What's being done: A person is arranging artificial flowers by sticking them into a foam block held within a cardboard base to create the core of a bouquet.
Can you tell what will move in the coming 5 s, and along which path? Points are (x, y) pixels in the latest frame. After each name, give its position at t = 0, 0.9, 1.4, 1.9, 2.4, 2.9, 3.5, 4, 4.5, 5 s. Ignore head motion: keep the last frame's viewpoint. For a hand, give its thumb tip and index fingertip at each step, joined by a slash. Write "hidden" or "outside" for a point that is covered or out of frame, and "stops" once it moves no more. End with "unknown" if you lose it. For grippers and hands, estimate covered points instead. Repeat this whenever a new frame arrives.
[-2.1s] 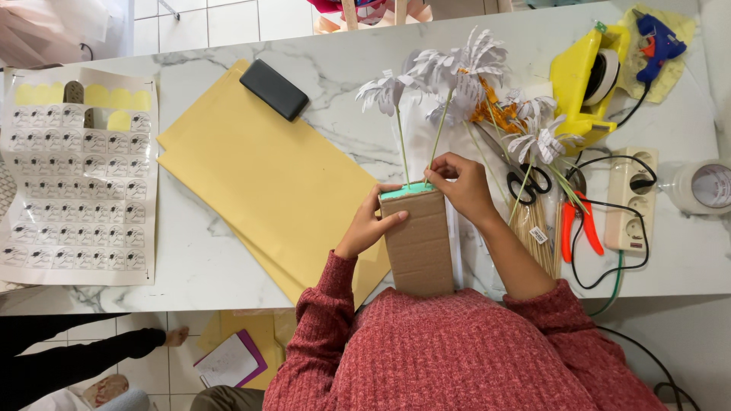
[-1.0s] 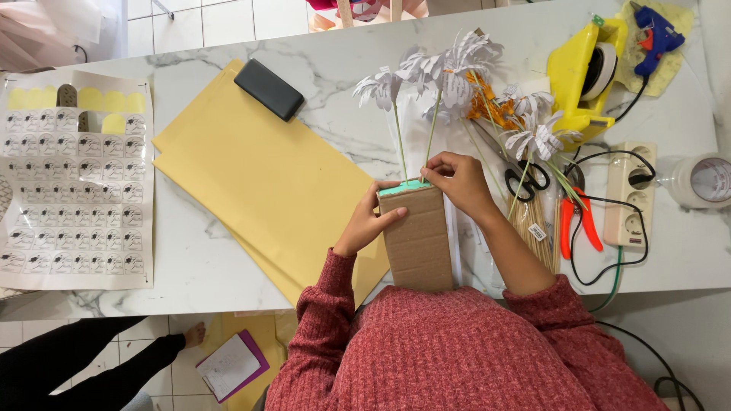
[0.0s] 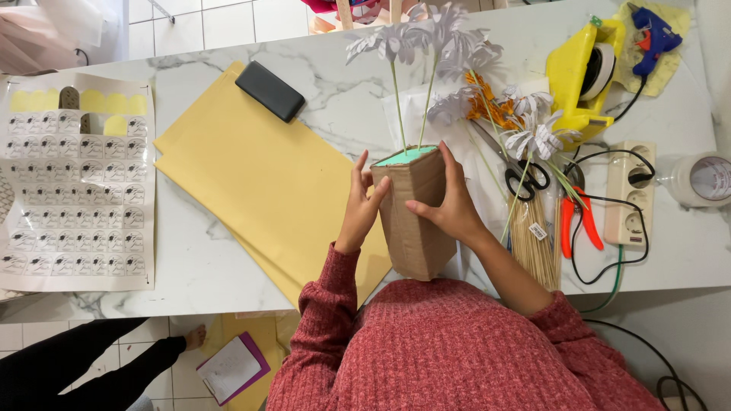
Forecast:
cardboard-wrapped green foam block: (413, 213) (408, 218) (415, 228) (416, 231) (416, 233) (415, 237) (416, 238) (415, 237) (415, 235) (410, 220)
white paper daisy: (440, 32) (418, 42) (438, 60) (438, 60) (438, 60) hidden hidden hidden hidden (409, 58)
white paper daisy: (537, 136) (556, 131) (450, 18) (422, 26) (419, 35) (426, 53) (425, 66) (418, 68) (417, 68) (388, 64)
left hand: (386, 180)/(365, 152) (384, 191)/(369, 160) (395, 200)/(381, 167) (395, 201)/(382, 169) (394, 203)/(381, 173) (394, 207)/(382, 178) (395, 206)/(382, 177) (393, 203)/(379, 175) (392, 202)/(378, 175) (379, 188)/(368, 169)
right hand: (406, 205)/(443, 141) (510, 200)/(510, 203) (418, 120)/(418, 121) (414, 133)/(416, 132) (413, 139)/(416, 142) (415, 150)/(418, 154) (415, 160)/(419, 163) (412, 161)/(414, 158) (412, 162)/(413, 157) (476, 152)/(471, 148)

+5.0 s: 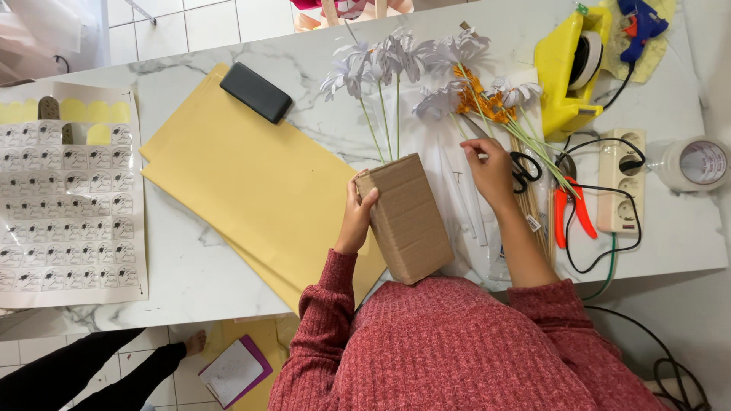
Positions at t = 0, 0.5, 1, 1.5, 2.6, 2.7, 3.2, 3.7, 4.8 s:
cardboard-wrapped green foam block: (405, 219) (405, 217) (417, 208) (419, 221) (424, 233) stops
white paper daisy: (437, 104) (464, 75) (409, 102) (410, 103) (443, 12) (442, 12) (441, 21) (442, 46) (446, 65)
left hand: (372, 189)/(361, 170) (375, 187)/(362, 168) (401, 186)/(384, 162) (409, 195)/(383, 165) (413, 212)/(398, 178) (413, 213)/(397, 179) (414, 217)/(398, 182) stops
right hand: (469, 149)/(464, 144) (471, 142)/(463, 145) (432, 161)/(423, 161) (440, 156)/(433, 149) (422, 120)/(423, 113) (422, 119)/(422, 114) (421, 129)/(423, 132) (423, 144)/(425, 151) (423, 153)/(427, 154)

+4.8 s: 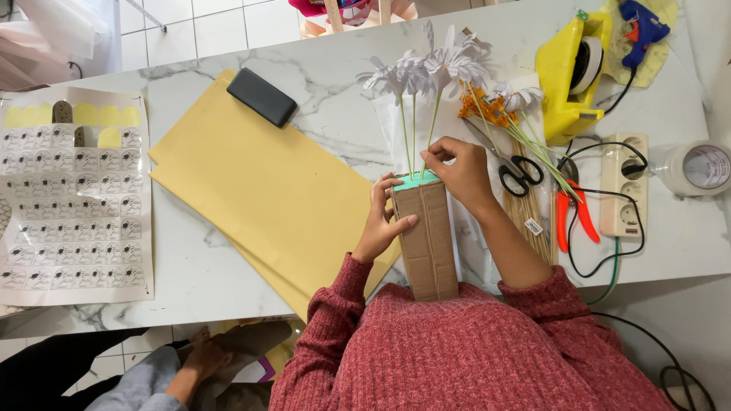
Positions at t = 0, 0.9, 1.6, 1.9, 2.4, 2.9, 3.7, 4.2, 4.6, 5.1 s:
cardboard-wrapped green foam block: (426, 237) (424, 237) (412, 224) (406, 222) (414, 223) (418, 222) (422, 225) stops
white paper daisy: hidden hidden hidden (346, 65) (349, 73) (345, 83) (345, 83) (345, 83) (351, 86) (345, 91)
white paper daisy: hidden hidden hidden (379, 56) (391, 62) (388, 75) stops
white paper daisy: (445, 69) (442, 73) (407, 65) (399, 53) (407, 60) (405, 70) stops
white paper daisy: (469, 53) (469, 53) (469, 53) (469, 53) (469, 53) (466, 57) (520, 12) (357, 36) (370, 31) (434, 16)
left hand: (418, 217)/(402, 184) (419, 217)/(399, 183) (414, 207)/(381, 171) (391, 195)/(363, 164) (394, 193)/(375, 163) (395, 192)/(379, 163) (403, 195)/(386, 169) (406, 197)/(390, 172) (376, 159)/(384, 155) (388, 159)/(388, 167)
right hand: (424, 154)/(427, 156) (423, 162)/(423, 162) (417, 172)/(422, 147) (411, 203)/(432, 134) (443, 173)/(449, 129) (494, 150)/(498, 140) (474, 153)/(472, 147) (407, 162)/(405, 157) (408, 162)/(408, 159) (415, 155)/(417, 153)

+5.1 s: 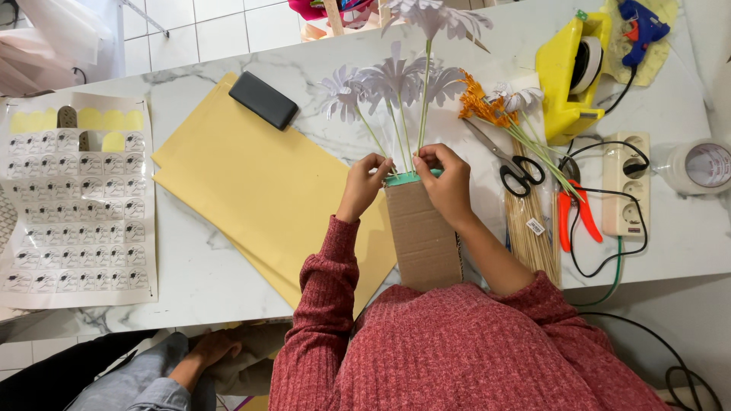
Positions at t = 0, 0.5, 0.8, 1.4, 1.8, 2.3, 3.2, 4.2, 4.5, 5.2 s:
white paper daisy: (434, 19) (404, 23) (385, 30) (388, 16) (463, 37) (470, 16) (413, 26) (370, 44) (373, 45) (376, 56)
left hand: (390, 161)/(390, 169) (394, 166)/(392, 173) (396, 167)/(394, 172) (395, 163)/(394, 168) (402, 169)/(398, 169) (402, 177)/(399, 171) (406, 187)/(400, 169) stops
right hand: (416, 157)/(419, 155) (412, 163)/(415, 160) (411, 166)/(414, 163) (426, 149)/(423, 134) (434, 137)/(434, 136) (441, 131)/(437, 138) (411, 142)/(405, 137) (403, 154)/(399, 148) (403, 154)/(401, 146) (408, 157)/(408, 155)

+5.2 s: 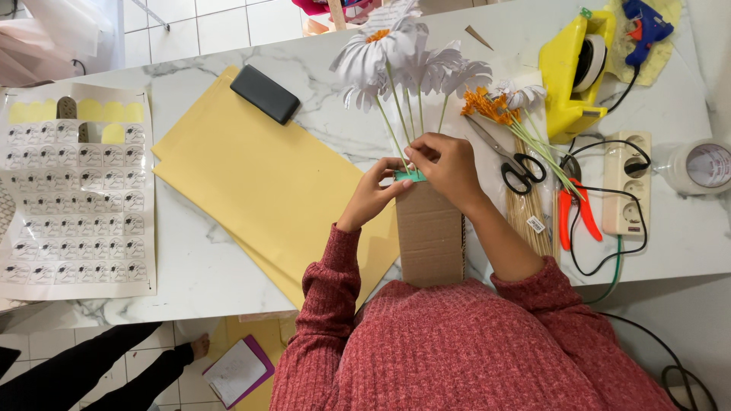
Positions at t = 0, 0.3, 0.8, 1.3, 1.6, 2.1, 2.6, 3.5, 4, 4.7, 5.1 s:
white paper daisy: (380, 48) (399, 54) (377, 76) (387, 71) (377, 75) (375, 83) (350, 89) (364, 84) stops
white paper daisy: (524, 96) (524, 96) (524, 96) (524, 96) (524, 96) (524, 96) (526, 96) (613, 14) (460, 13) (448, 51) (450, 59)
left hand: (411, 182)/(406, 165) (409, 182)/(404, 168) (413, 187)/(406, 171) (413, 187)/(407, 169) (413, 188)/(407, 171) (413, 182)/(408, 166) (393, 176)/(392, 164) (398, 170)/(397, 160) (404, 172)/(400, 161) (403, 179)/(398, 167) (404, 181)/(398, 168)
right hand: (410, 151)/(411, 150) (412, 156)/(417, 158) (414, 168)/(417, 174) (413, 160)/(414, 161) (411, 162)/(414, 167) (415, 163)/(415, 164) (551, 158)/(551, 147) (551, 81)/(550, 85) (442, 102)/(439, 98) (434, 128)/(435, 128) (436, 133)/(436, 134)

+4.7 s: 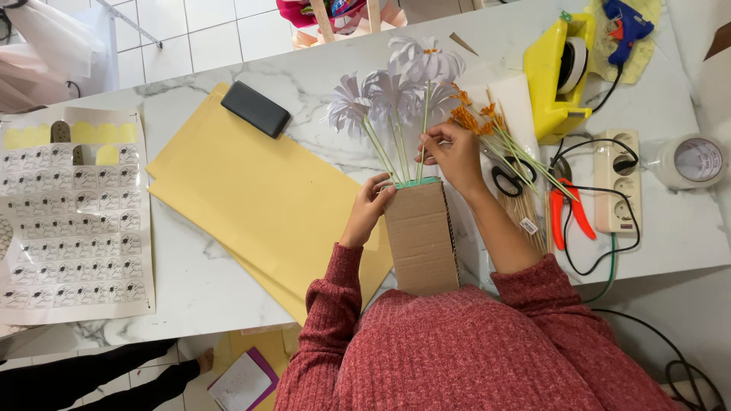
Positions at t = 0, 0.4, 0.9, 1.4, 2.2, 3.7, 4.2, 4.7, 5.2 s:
white paper daisy: (428, 62) (431, 69) (431, 82) (427, 84) (419, 85) (431, 81) (427, 86) (425, 90) (433, 77)
left hand: (393, 188)/(388, 175) (394, 189)/(389, 176) (392, 189)/(386, 173) (388, 183)/(382, 163) (391, 161)/(397, 166) (390, 167)/(389, 169) (389, 174)/(388, 178) (394, 178)/(391, 181) (387, 165)/(384, 163)
right hand: (421, 136)/(422, 136) (423, 141)/(423, 142) (420, 153)/(420, 153) (417, 153)/(422, 145) (411, 161)/(409, 159) (418, 164)/(413, 156) (419, 170)/(415, 164) (417, 174)/(417, 169) (421, 153)/(420, 153)

